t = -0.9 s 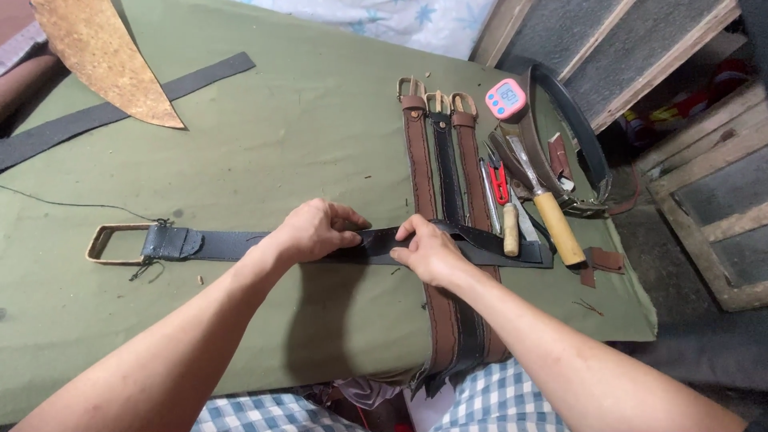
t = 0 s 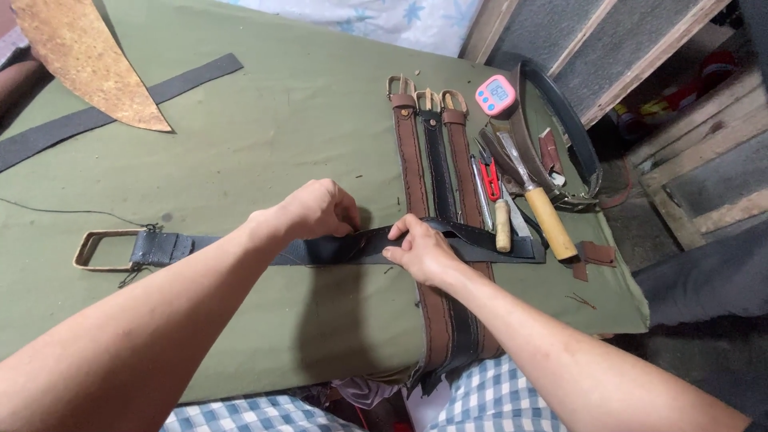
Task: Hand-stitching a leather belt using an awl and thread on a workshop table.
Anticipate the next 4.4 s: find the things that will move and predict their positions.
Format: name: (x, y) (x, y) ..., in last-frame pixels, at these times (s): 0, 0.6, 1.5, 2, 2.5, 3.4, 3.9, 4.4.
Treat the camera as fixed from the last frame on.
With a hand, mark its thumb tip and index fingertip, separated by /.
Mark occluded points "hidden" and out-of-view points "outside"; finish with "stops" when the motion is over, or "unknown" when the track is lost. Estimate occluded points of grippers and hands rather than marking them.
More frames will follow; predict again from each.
left hand: (348, 233)/(358, 225) (337, 226)/(333, 222) (345, 232)/(345, 227) (319, 231)/(321, 229) (307, 222)/(315, 216) (311, 231)/(307, 228) (314, 225)/(314, 215) (309, 223)/(315, 215)
right hand: (389, 256)/(392, 241) (389, 255)/(393, 241) (386, 254)/(389, 239) (386, 253)/(389, 238) (381, 237)/(383, 222) (382, 242)/(388, 229) (391, 233)/(390, 232) (382, 231)/(389, 230)

